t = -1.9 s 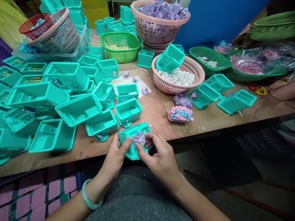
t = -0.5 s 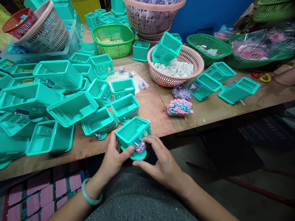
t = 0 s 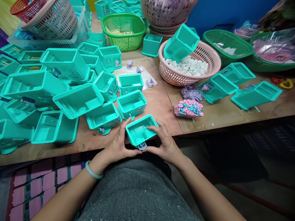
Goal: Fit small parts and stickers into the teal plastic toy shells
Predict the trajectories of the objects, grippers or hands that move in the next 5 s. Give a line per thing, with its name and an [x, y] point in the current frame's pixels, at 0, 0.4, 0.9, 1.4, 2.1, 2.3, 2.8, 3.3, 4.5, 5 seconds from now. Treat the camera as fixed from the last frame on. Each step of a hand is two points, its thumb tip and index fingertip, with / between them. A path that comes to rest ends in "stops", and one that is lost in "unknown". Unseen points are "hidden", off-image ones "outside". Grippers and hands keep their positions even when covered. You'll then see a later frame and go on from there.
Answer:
teal plastic toy shell: [142, 131] [140, 127] [142, 129] [142, 129] [141, 129] [141, 128] [141, 129] [142, 129] [140, 133] [131, 137]
small purple plastic part: [142, 147] [141, 141] [141, 145] [141, 145] [141, 144] [140, 143] [139, 143] [139, 143] [138, 135] [126, 137]
left hand: [142, 154]/[133, 118] [141, 147]/[129, 114] [141, 149]/[129, 117] [141, 150]/[131, 118] [141, 149]/[128, 118] [139, 147]/[127, 119] [139, 147]/[126, 119] [139, 149]/[126, 119] [131, 135]/[130, 120] [128, 135]/[121, 123]
right hand: [144, 147]/[146, 127] [144, 141]/[144, 125] [144, 144]/[144, 128] [145, 143]/[143, 128] [146, 143]/[142, 127] [145, 142]/[142, 127] [145, 140]/[142, 133] [145, 140]/[141, 133] [143, 133]/[138, 111] [151, 127]/[150, 116]

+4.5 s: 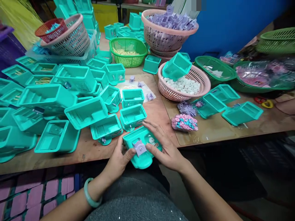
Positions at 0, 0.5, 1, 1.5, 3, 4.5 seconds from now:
teal plastic toy shell: [142, 146] [130, 148] [135, 146] [138, 147] [153, 129] [153, 104]
teal plastic toy shell: [133, 117] [133, 117] [133, 117] [133, 117] [133, 117] [144, 129]
small purple plastic part: [140, 148] [128, 149] [136, 146] [142, 149] [154, 142] hidden
small pink round button: hidden hidden [155, 134] [149, 152] [155, 144] hidden
left hand: [134, 148]/[132, 133] [130, 148]/[123, 134] [132, 144]/[129, 135] [141, 150]/[133, 137] [148, 138]/[142, 122] [138, 137]/[144, 128]
right hand: [144, 146]/[141, 125] [151, 140]/[150, 129] [156, 136]/[154, 139] [152, 152]/[151, 155] [164, 145]/[171, 134] [157, 100]/[154, 95]

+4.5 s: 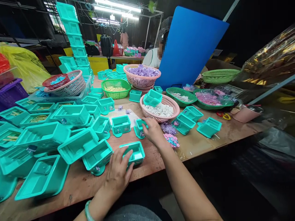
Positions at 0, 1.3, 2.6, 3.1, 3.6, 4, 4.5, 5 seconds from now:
teal plastic toy shell: [133, 153] [137, 154] hidden hidden [135, 149] [125, 179] [120, 178] [126, 163]
small purple plastic part: [120, 108] [120, 108] [120, 108] [120, 108] [119, 106] [131, 152] [133, 150] [133, 165]
small purple plastic part: [128, 112] [128, 112] [127, 96] hidden hidden hidden hidden hidden
left hand: [129, 162]/[133, 152] [128, 148]/[129, 150] unknown
right hand: [142, 126]/[139, 121] [171, 130]/[167, 130] [127, 97]/[128, 95] [136, 73]/[136, 71] [119, 107]/[117, 106] [131, 150]/[126, 148] [139, 154]/[128, 154] [136, 166]/[135, 157]

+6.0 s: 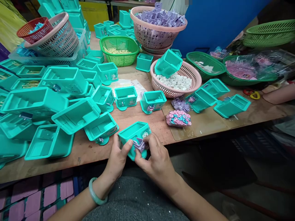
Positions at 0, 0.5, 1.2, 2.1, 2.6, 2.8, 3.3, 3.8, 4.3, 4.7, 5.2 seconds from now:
small purple plastic part: [139, 145] [142, 147] [140, 152] [138, 152] [138, 153] [138, 152] [138, 152] [137, 153] [137, 153] [135, 149] [131, 141]
left hand: [131, 138]/[128, 133] [135, 142]/[131, 136] [136, 150]/[126, 135] [136, 155]/[125, 129] [138, 155]/[125, 131] [139, 155]/[125, 130] [137, 156]/[126, 130] [135, 153]/[125, 129] [132, 154]/[123, 130] [133, 153]/[121, 127] [132, 142]/[128, 131]
right hand: [140, 147]/[142, 147] [140, 149]/[143, 147] [139, 157]/[142, 151] [145, 151]/[148, 139] [143, 150]/[138, 141] [142, 152]/[137, 140] [143, 149]/[136, 140] [142, 149]/[137, 144] [140, 150]/[137, 143] [140, 147]/[135, 132] [138, 142]/[143, 122]

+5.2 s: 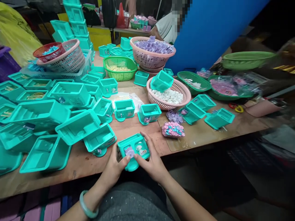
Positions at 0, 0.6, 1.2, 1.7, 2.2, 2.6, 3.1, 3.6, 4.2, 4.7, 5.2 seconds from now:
teal plastic toy shell: [149, 113] [149, 113] [149, 113] [149, 113] [149, 113] [149, 113] [149, 113] [149, 113] [149, 113] [149, 113] [146, 104]
teal plastic toy shell: [134, 150] [152, 142] [143, 147] [128, 153] [130, 148] [134, 148] [135, 148] [140, 143] [143, 144] [142, 138] [137, 134]
small purple plastic part: [147, 120] [147, 120] [147, 120] [147, 120] [147, 120] [147, 120] [147, 120] [147, 120] [147, 120] [147, 120] [145, 111]
small purple plastic part: [130, 152] [150, 141] [140, 145] [122, 151] [133, 151] [139, 151] [141, 153] [138, 157] [138, 149] [139, 152] [132, 142]
small pink round button: hidden hidden [155, 134] [143, 141] [144, 146] [141, 152] [143, 154] [136, 159] [132, 150] [132, 151] [133, 153]
left hand: [131, 152]/[127, 142] [138, 137]/[136, 141] [129, 140]/[129, 141] [114, 146]/[118, 145] [126, 146]/[122, 142] [133, 147]/[126, 141] [136, 152]/[127, 144] [134, 154]/[130, 133] [128, 137]/[125, 128] [133, 140]/[136, 123] [122, 120]/[127, 121]
right hand: [136, 153]/[141, 132] [175, 126]/[172, 125] [156, 135]/[154, 135] [146, 140]/[142, 141] [147, 146]/[146, 148] [145, 152]/[143, 155] [146, 157]/[143, 156] [152, 149]/[151, 139] [157, 142]/[151, 138] [156, 125]/[150, 119] [153, 108]/[150, 108]

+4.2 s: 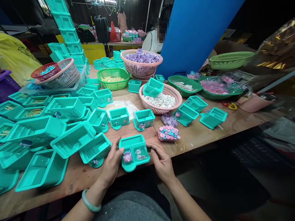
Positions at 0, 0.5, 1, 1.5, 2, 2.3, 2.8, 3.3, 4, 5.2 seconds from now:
teal plastic toy shell: [144, 119] [144, 119] [139, 111] [117, 108] stops
teal plastic toy shell: [134, 152] [130, 146] [126, 143] stops
teal plastic toy shell: [119, 117] [119, 117] [121, 123] [120, 127] stops
teal plastic toy shell: [95, 149] [95, 149] [95, 149] [95, 149] [95, 149] [95, 149] [99, 158] [104, 170] [119, 164] [123, 164]
teal plastic toy shell: [73, 139] [73, 139] [73, 139] [73, 139] [73, 139] [73, 139] [83, 142] [93, 145] stops
small purple plastic part: [142, 126] [142, 126] [139, 118] [116, 113] stops
small purple plastic part: [128, 158] [125, 161] [118, 152] stops
small purple plastic part: hidden hidden hidden [135, 113] [141, 117] [127, 145] [126, 158] [133, 157] [119, 163] [122, 171]
left hand: [122, 146]/[121, 137] [128, 149]/[129, 131] [117, 129]/[122, 129] [113, 134]/[119, 134] [130, 136]/[130, 125] [129, 150]/[129, 138] unknown
right hand: [151, 149]/[146, 145] [150, 131]/[144, 126] [145, 114]/[143, 115] [128, 101]/[125, 100] [139, 120]/[137, 113] [130, 154]/[126, 139] [126, 160]/[123, 151] [137, 163]/[130, 146] [122, 168]/[125, 162] [122, 174]/[124, 169]

